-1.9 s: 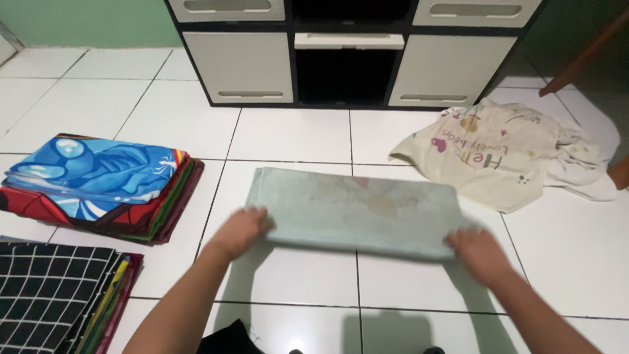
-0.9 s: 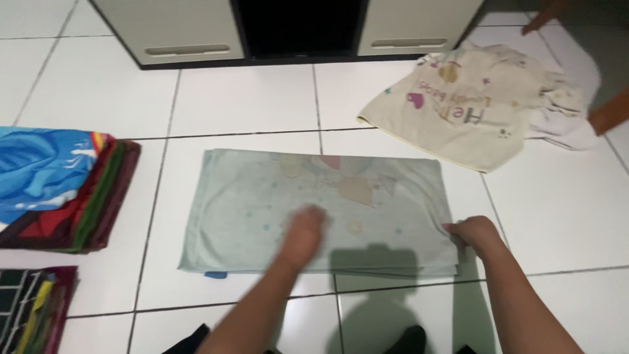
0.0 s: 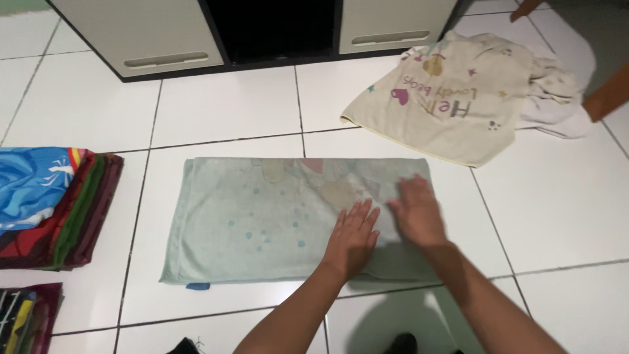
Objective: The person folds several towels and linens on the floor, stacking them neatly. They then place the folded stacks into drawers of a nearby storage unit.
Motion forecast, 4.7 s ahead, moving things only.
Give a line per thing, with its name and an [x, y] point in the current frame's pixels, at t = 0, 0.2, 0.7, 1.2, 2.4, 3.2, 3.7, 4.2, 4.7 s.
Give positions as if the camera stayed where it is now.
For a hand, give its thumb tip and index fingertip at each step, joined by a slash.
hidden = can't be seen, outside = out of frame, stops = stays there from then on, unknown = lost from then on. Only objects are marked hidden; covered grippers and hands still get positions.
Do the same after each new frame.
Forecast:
pale green towel: [307, 220] [307, 220] [305, 214] [270, 213] [307, 207] [313, 212] stops
left hand: [378, 235]/[378, 210] [346, 230]/[335, 202] [364, 252]/[355, 221] [272, 190]/[284, 193] [260, 219]/[251, 210] [258, 253]/[259, 258] [283, 250]/[272, 220] [239, 242]/[265, 221] [236, 243]/[271, 221]
right hand: [391, 202]/[401, 180] [397, 209]/[407, 186] [409, 219]/[412, 222] [276, 217]/[298, 184] [345, 221]/[368, 227] [353, 241]/[370, 256] [321, 259]/[330, 235] [376, 241]/[347, 224] [377, 242]/[344, 219]

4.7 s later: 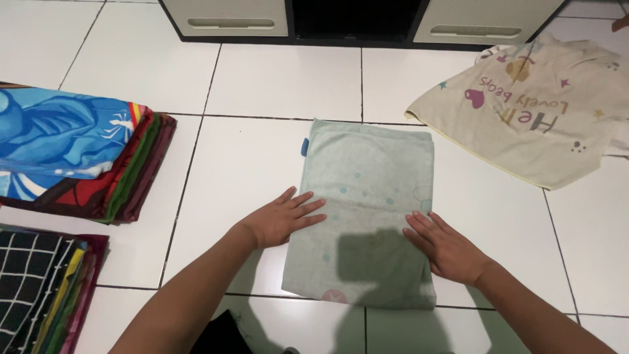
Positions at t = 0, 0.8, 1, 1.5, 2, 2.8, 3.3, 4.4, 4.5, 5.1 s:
pale green towel: [365, 211] [374, 205] [372, 205] [366, 204] [357, 203] [362, 210] [343, 211] [301, 188] [279, 174] [80, 83]
left hand: [287, 232]/[327, 216] [322, 205]/[321, 212] [318, 208]/[321, 200] [317, 203]/[307, 169] [328, 194]/[314, 169] [369, 229]/[353, 198] [320, 229]/[309, 194] [260, 203]/[252, 164] [237, 188]/[224, 147] outside
right hand: [434, 258]/[403, 228] [433, 212]/[424, 229] [423, 211]/[436, 222] [410, 203]/[433, 189] [383, 192]/[394, 168] [406, 206]/[414, 204] [391, 219]/[427, 188] [321, 196]/[318, 178] [299, 180]/[298, 162] [62, 81]/[61, 62]

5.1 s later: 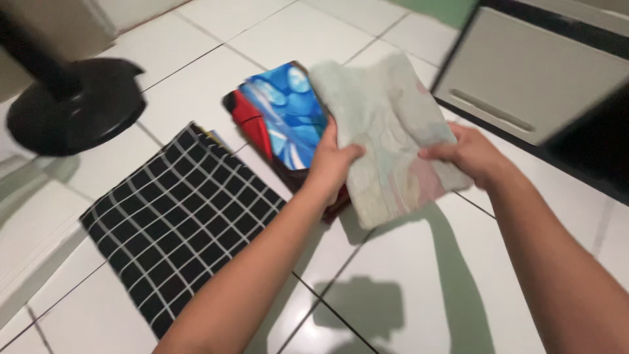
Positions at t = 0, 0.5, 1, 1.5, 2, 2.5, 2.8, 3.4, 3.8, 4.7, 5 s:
pale green towel: [387, 140] [304, 129] [300, 150] stops
left hand: [361, 151]/[346, 111] [295, 143]/[279, 130] [315, 118]/[297, 96] [314, 125]/[305, 106] [352, 180]/[346, 162] [546, 295]/[564, 265] outside outside outside outside outside
right hand: [423, 156]/[417, 136] [344, 130]/[360, 103] [313, 137]/[322, 112] [324, 141]/[333, 120] [375, 196]/[388, 172] [586, 324]/[618, 303] outside outside outside outside outside

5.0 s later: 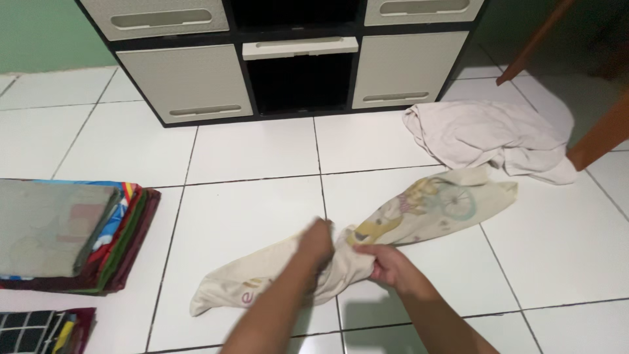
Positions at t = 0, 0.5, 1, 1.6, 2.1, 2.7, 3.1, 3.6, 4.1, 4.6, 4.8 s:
cream cartoon-print towel: [364, 241] [362, 252] [340, 224] [352, 152] [342, 124] [331, 251] [332, 278] [343, 281] [335, 289] [335, 285] [334, 283]
left hand: [325, 239]/[328, 226] [352, 244]/[356, 249] [253, 170]/[254, 174] [189, 107]/[190, 107] [200, 73]/[208, 69] [260, 273]/[257, 269] [276, 234]/[271, 232] [299, 238]/[296, 232] [282, 283]/[286, 272] [253, 247]/[246, 237] [254, 245]/[249, 234]
right hand: [358, 245]/[352, 246] [364, 243]/[357, 243] [424, 193]/[422, 198] [510, 88]/[522, 97] [474, 48]/[477, 49] [399, 238]/[403, 237] [368, 245]/[382, 233] [425, 222]/[425, 225] [374, 243]/[369, 239] [391, 215]/[395, 209] [386, 216]/[391, 212]

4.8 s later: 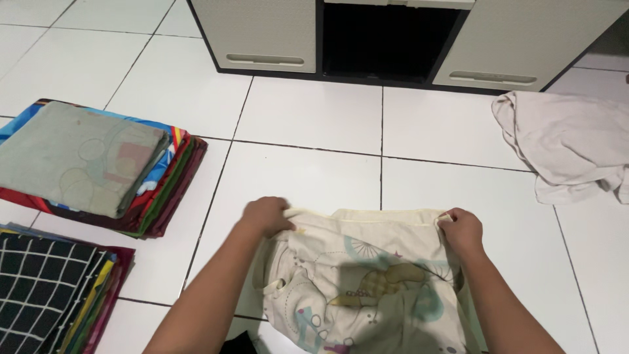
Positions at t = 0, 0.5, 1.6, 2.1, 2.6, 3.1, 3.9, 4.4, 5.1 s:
cream cartoon-print towel: [364, 280] [370, 282] [392, 229] [412, 244] [420, 215] [442, 148] [369, 267] [377, 266] [392, 215]
left hand: [288, 228]/[283, 213] [286, 225]/[292, 215] [265, 181]/[266, 160] [289, 195]/[295, 177] [277, 117]/[284, 105] [236, 76]/[258, 72] [298, 230]/[293, 213] [316, 194]/[310, 187] [262, 153]/[240, 150]
right hand: [440, 222]/[446, 217] [465, 213]/[472, 215] [535, 222]/[534, 206] [569, 226]/[578, 200] outside outside [455, 267]/[458, 265] [457, 209]/[467, 213] [590, 197]/[580, 184]

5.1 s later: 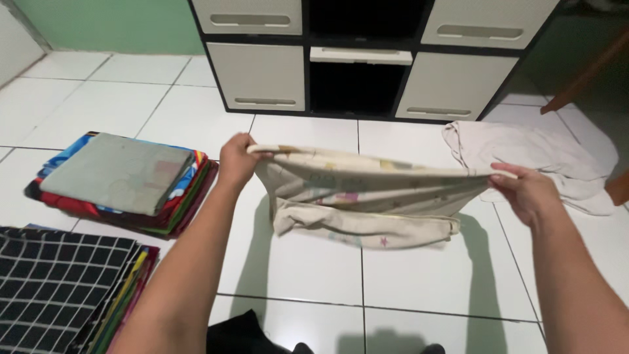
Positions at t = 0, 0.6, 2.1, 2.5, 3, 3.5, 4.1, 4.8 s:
cream cartoon-print towel: [366, 197] [372, 199] [405, 87] [374, 198] [369, 239] [364, 230] [366, 221] [366, 221]
left hand: [269, 156]/[254, 153] [251, 148]/[233, 139] [256, 59]/[268, 47] [249, 191]/[240, 193] [271, 198]/[274, 199] [286, 185]/[285, 184] [337, 201]/[329, 185] [326, 262]/[336, 243]
right hand: [499, 175]/[493, 168] [543, 163]/[541, 162] [584, 81]/[580, 53] [509, 213]/[503, 210] [463, 223]/[471, 222] [445, 207]/[451, 210] [369, 209]/[373, 194] [392, 272]/[381, 247]

